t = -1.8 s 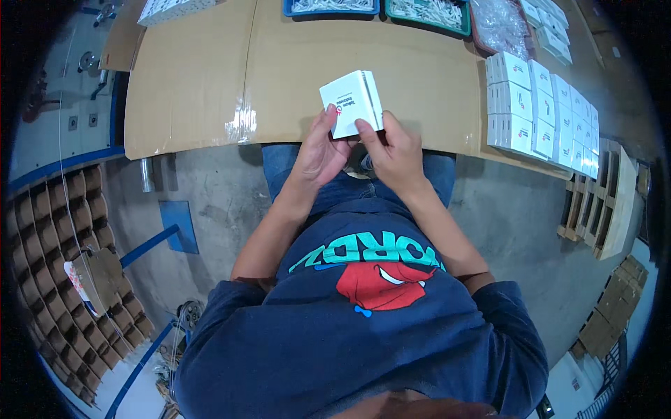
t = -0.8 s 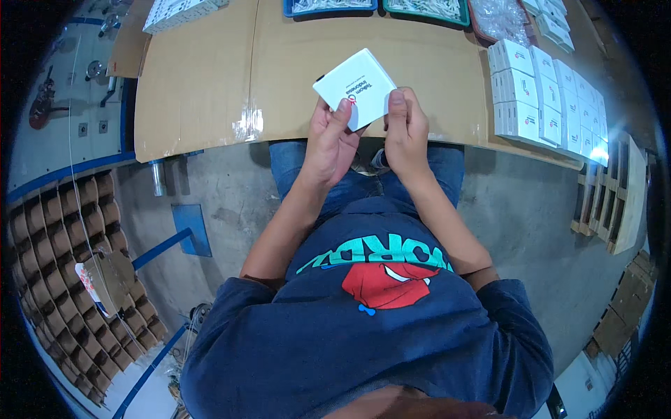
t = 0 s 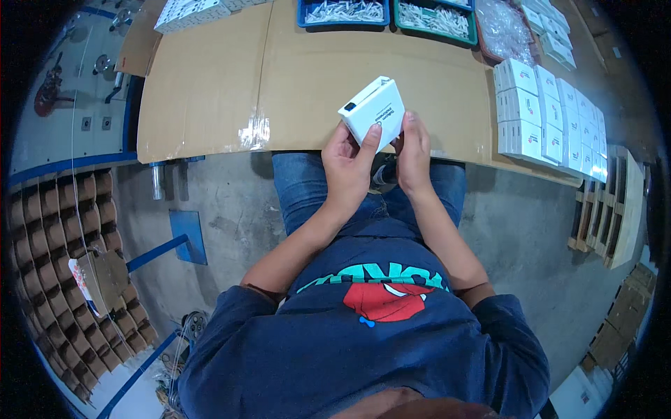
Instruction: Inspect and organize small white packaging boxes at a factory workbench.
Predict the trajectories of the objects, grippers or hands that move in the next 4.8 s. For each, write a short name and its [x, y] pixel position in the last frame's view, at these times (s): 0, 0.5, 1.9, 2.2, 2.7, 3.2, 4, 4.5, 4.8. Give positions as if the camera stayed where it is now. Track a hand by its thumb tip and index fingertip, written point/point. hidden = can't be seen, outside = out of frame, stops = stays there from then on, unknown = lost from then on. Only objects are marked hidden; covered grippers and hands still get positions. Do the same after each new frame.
small white box with logo: [373, 112] [387, 126] [384, 136] [386, 136] [383, 137] [382, 136] [393, 136] [374, 129] [373, 129]
left hand: [376, 127]/[371, 112] [392, 146]/[378, 110] [369, 151]/[376, 111] [369, 150]/[378, 111] [393, 169]/[374, 109] [386, 163]/[372, 114] [378, 168]/[375, 126] [364, 142]/[361, 114] [358, 142]/[366, 117]
right hand: [414, 111]/[390, 112] [373, 146]/[400, 93] [374, 147]/[396, 100] [375, 148]/[398, 102] [378, 138]/[395, 102] [373, 145]/[393, 101] [379, 156]/[409, 104] [386, 145]/[386, 141] [383, 146]/[384, 143]

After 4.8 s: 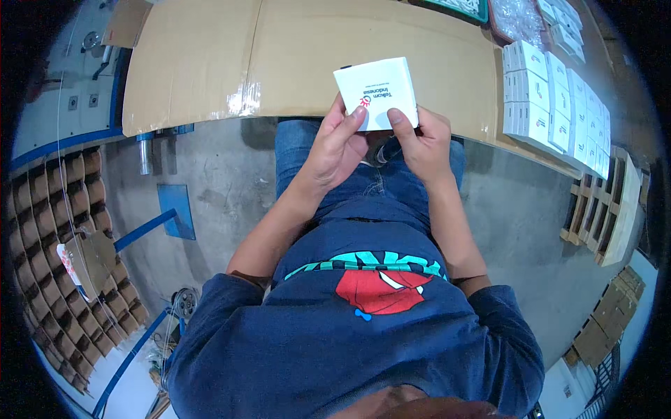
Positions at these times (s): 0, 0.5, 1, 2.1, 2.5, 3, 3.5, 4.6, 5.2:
small white box with logo: [376, 94] [372, 95] [361, 100] [390, 110] [394, 117] [393, 114] [392, 115] [388, 116] [375, 98]
left hand: [360, 106]/[369, 82] [346, 102]/[356, 76] [321, 78]/[369, 66] [368, 135]/[389, 81] [393, 147]/[394, 101] [388, 136]/[390, 100] [387, 137]/[389, 100] [377, 130]/[385, 103] [358, 99]/[343, 67]
right hand: [387, 113]/[387, 110] [384, 111]/[397, 115] [377, 113]/[386, 125] [383, 139]/[412, 70] [408, 121]/[423, 90] [402, 124]/[420, 90] [400, 129]/[415, 97] [393, 130]/[405, 99] [396, 106]/[405, 90]

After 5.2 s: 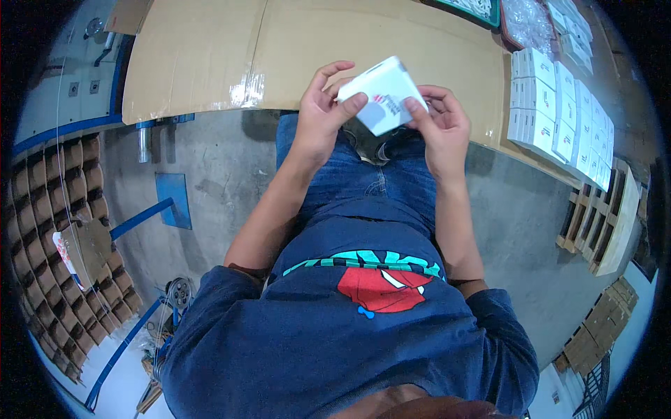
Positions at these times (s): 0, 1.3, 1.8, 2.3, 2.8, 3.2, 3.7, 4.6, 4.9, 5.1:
small white box with logo: [382, 96] [394, 106] [382, 93] [379, 87] [400, 95] [403, 96] [408, 99] stops
left hand: [365, 96]/[350, 62] [372, 94]/[375, 80] [355, 87]/[360, 77] [345, 84]/[359, 80] [381, 107]/[385, 94] [386, 111]/[386, 98] [391, 115]/[388, 103] stops
right hand: [403, 106]/[413, 89] [412, 97]/[403, 92] [404, 99]/[401, 84] [399, 107]/[402, 80] [435, 88]/[421, 76] [436, 86]/[421, 77] [427, 84]/[421, 77] [417, 88]/[414, 79] stops

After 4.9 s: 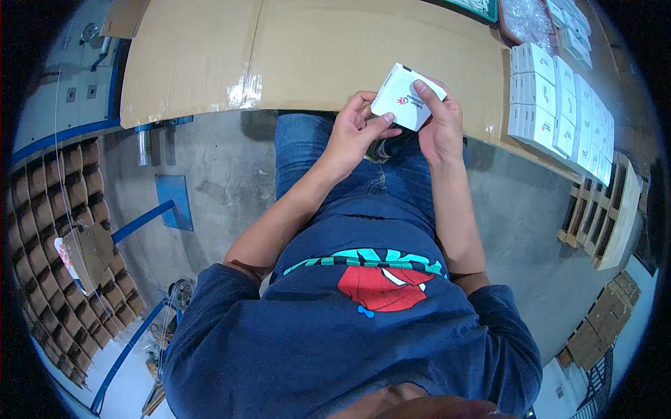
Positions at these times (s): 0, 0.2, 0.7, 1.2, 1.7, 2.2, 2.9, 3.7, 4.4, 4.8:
small white box with logo: [408, 96] [408, 96] [406, 98] [392, 82] [415, 86] [356, 36] outside outside outside hidden
left hand: [391, 115]/[387, 101] [391, 114]/[387, 100] [388, 114]/[386, 101] [379, 102]/[375, 92] [385, 121]/[383, 91] [266, 61]/[253, 52] [268, 62]/[254, 54] [267, 65]/[253, 56] stops
right hand: [418, 84]/[416, 76] [418, 84]/[415, 76] [417, 87]/[412, 77] [422, 82]/[418, 69] [426, 84]/[412, 80] [372, 30]/[373, 27] outside outside outside outside

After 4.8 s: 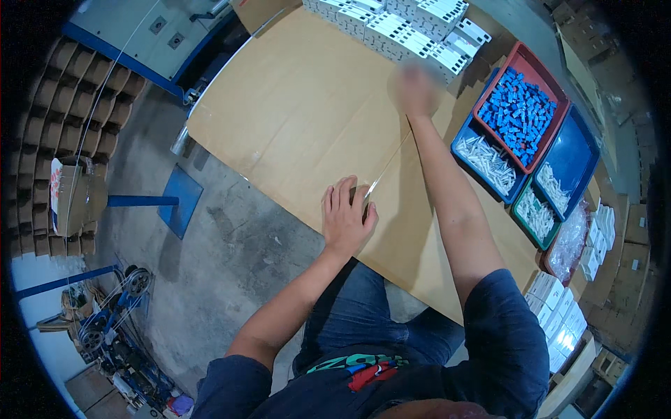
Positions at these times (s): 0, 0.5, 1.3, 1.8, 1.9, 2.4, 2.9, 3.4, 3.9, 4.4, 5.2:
small white box with logo: [523, 337] [523, 337] [523, 337] [523, 337] [523, 337] [523, 337] [523, 337] [524, 336] [525, 339] [522, 336] [446, 296]
left hand: [371, 207]/[366, 187] [370, 205]/[365, 187] [367, 198]/[363, 181] [357, 187]/[351, 188] [359, 186]/[352, 185] [401, 305]/[400, 296] [398, 290]/[392, 283] [405, 291]/[394, 283] [406, 291]/[397, 282] [407, 292]/[401, 287] [434, 267]/[449, 281]
right hand: [403, 72]/[409, 65] [401, 70]/[407, 65] [424, 190]/[426, 185] [475, 304]/[476, 301] [479, 313]/[481, 310] [511, 339]/[525, 338] [507, 335]/[521, 334] [507, 336]/[521, 335] [508, 340]/[522, 339] [503, 338]/[519, 336] [444, 311]/[454, 300]

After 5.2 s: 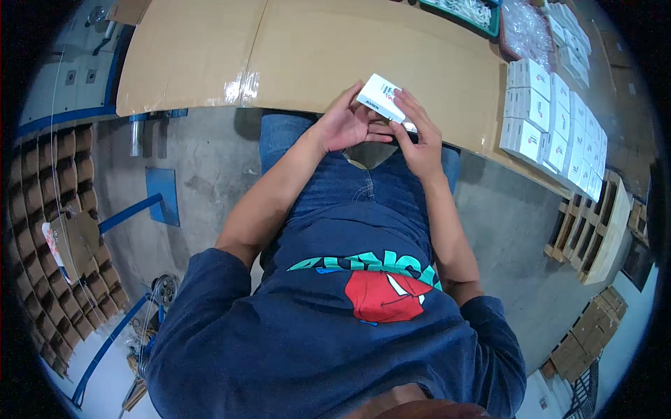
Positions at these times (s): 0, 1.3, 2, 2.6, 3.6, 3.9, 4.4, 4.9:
left hand: [359, 82]/[393, 95] [357, 81]/[399, 109] [377, 94]/[386, 91] [370, 91]/[398, 96] [379, 100]/[399, 97] stops
right hand: [397, 122]/[396, 99] [384, 130]/[386, 98] [376, 126]/[388, 93] [379, 132]/[377, 83] [384, 133]/[382, 90] [388, 132]/[383, 91] stops

